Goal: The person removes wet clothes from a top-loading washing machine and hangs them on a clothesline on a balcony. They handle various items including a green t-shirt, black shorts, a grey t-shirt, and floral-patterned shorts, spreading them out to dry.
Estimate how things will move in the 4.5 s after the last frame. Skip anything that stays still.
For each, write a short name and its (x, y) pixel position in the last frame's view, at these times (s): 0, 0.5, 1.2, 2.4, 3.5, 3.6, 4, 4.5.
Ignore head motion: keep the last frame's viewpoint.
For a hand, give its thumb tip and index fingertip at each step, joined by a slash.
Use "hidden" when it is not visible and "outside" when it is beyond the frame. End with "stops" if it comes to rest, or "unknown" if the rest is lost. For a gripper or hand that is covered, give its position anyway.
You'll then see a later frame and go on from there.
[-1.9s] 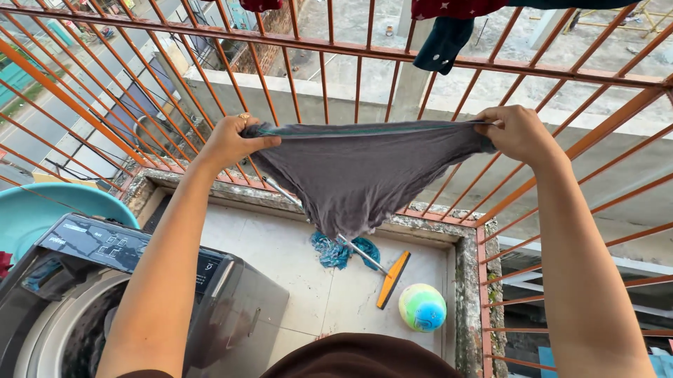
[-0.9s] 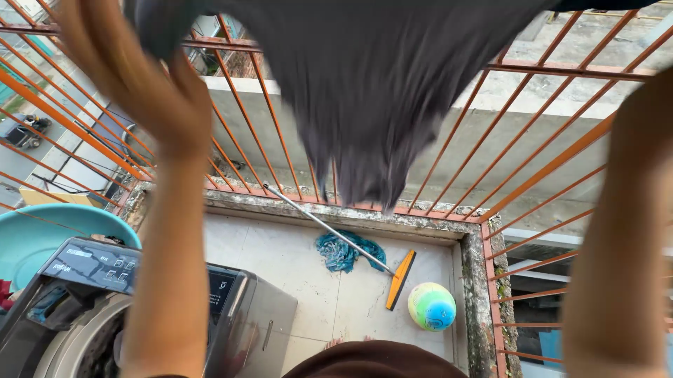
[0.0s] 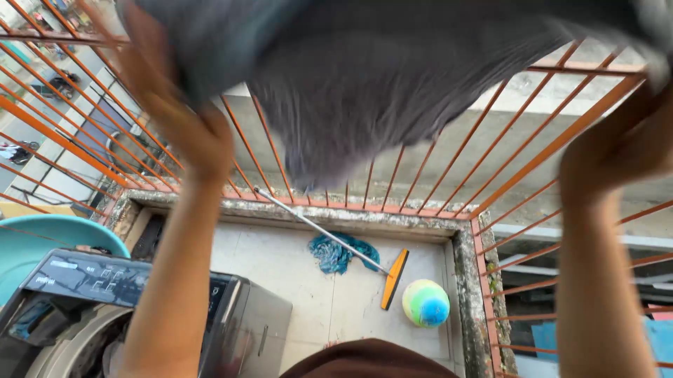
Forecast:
grey tank top: (363, 73) (359, 214) outside hidden hidden hidden hidden hidden
left hand: (214, 113)/(198, 86) (233, 163)/(235, 160) unknown
right hand: (584, 112)/(572, 113) (500, 161)/(484, 154) unknown

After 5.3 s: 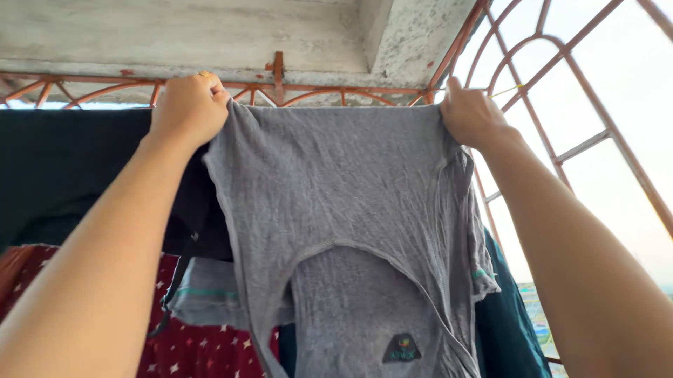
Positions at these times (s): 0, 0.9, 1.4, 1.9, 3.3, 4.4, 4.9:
grey tank top: (347, 231) (348, 236) (355, 233) (343, 222) (369, 237) hidden hidden
left hand: (221, 96)/(218, 102) (236, 126)/(230, 131) (240, 123)/(226, 138) (286, 111)/(281, 88) (195, 273)/(192, 249) unknown
right hand: (450, 100)/(455, 95) (347, 114)/(353, 114) (353, 97)/(363, 103) (419, 115)/(413, 99) (215, 312)/(238, 267) unknown

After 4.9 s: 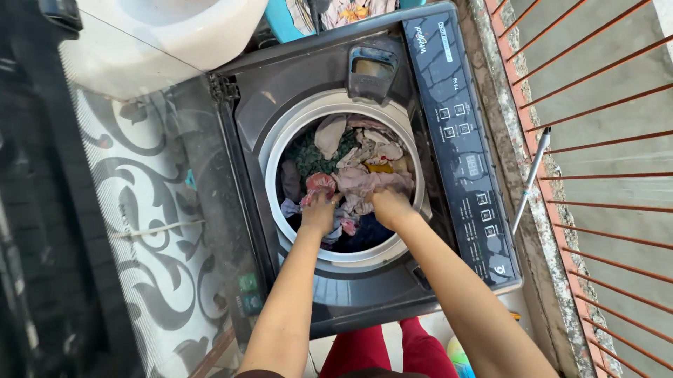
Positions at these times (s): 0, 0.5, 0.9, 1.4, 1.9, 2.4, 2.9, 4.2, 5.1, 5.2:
teal floral garment: (313, 155) (313, 155) (313, 155) (313, 155) (333, 145) (339, 144) (340, 152) (361, 186) (488, 136) (442, 164)
lilac floral garment: hidden hidden hidden (373, 193) (374, 203) (370, 211) (372, 211) hidden hidden hidden
left hand: (331, 216)/(340, 196) (348, 225)/(344, 219) (352, 200)/(357, 189) (378, 202)/(365, 197) (329, 161)/(309, 146) (336, 162)/(310, 144) (354, 175)/(333, 165) (357, 159)/(351, 148) (392, 108)/(396, 81) (402, 101)/(412, 53)
right hand: (382, 206)/(368, 202) (389, 213)/(376, 208) (388, 210)/(377, 203) (382, 208)/(378, 189) (378, 224)/(383, 204) (378, 227)/(379, 212) (382, 227)/(380, 213) (371, 203)/(381, 179) outside (528, 199)/(671, 89)

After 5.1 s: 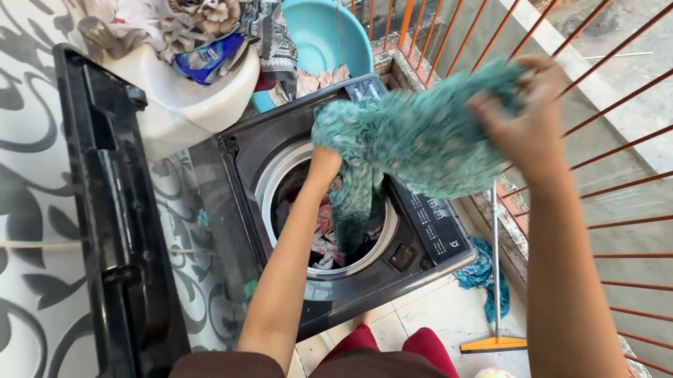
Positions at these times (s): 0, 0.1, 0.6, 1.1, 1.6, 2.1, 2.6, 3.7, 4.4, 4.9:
teal floral garment: (405, 142) (379, 164) (363, 88) (407, 88) (381, 117) (383, 126) stops
pinkish-red garment: hidden hidden hidden hidden hidden (300, 190) (300, 190) (328, 217) (318, 192) (330, 200)
left hand: (340, 137)/(340, 120) (340, 126)/(339, 98) (370, 164)/(348, 125) (331, 117)/(317, 101) (321, 192)/(304, 174) (305, 229)/(302, 220) (311, 208)/(308, 204) (330, 243)/(327, 240) (324, 205)/(322, 203) (321, 201)/(320, 196)
right hand: (471, 102)/(512, 62) (411, 154)/(448, 83) (411, 41)/(380, 29) (458, 47)/(444, 40) (350, 143)/(344, 126) (336, 209)/(330, 207) (324, 211)/(317, 206) (350, 229)/(349, 227) (331, 209)/(323, 195) (334, 219)/(340, 212)

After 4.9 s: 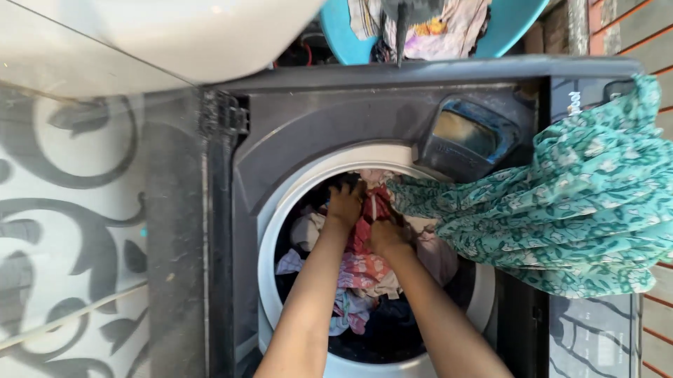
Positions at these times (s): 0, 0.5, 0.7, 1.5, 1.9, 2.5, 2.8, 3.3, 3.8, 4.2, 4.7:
left hand: (356, 201)/(358, 190) (331, 210)/(331, 203) (330, 222)/(330, 220) unknown
right hand: (365, 245)/(375, 236) (372, 241)/(373, 240) (378, 250)/(377, 248) outside outside unknown

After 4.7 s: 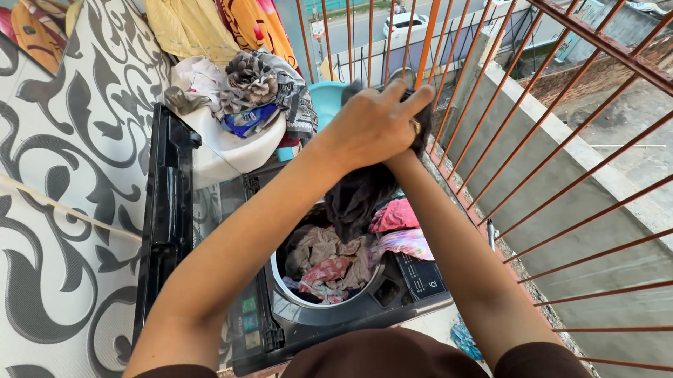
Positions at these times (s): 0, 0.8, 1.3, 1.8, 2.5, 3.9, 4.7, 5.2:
black shorts: (368, 178) (324, 129) (291, 140) (327, 97) (329, 97) (341, 157) (363, 169) (341, 131)
left hand: (402, 114)/(401, 100) (239, 105)/(261, 87) (282, 86)/(304, 40) (213, 101)/(229, 57) (199, 46)/(206, 5) (331, 77)/(335, 51) (337, 96)/(331, 57) (342, 71)/(323, 29)
right hand: (358, 127)/(360, 108) (411, 112)/(406, 104) (309, 168)/(305, 134) (428, 40)/(436, 31) (458, 9)/(457, 4) (368, 130)/(367, 113) (371, 156)/(363, 148) (344, 113)/(372, 72)

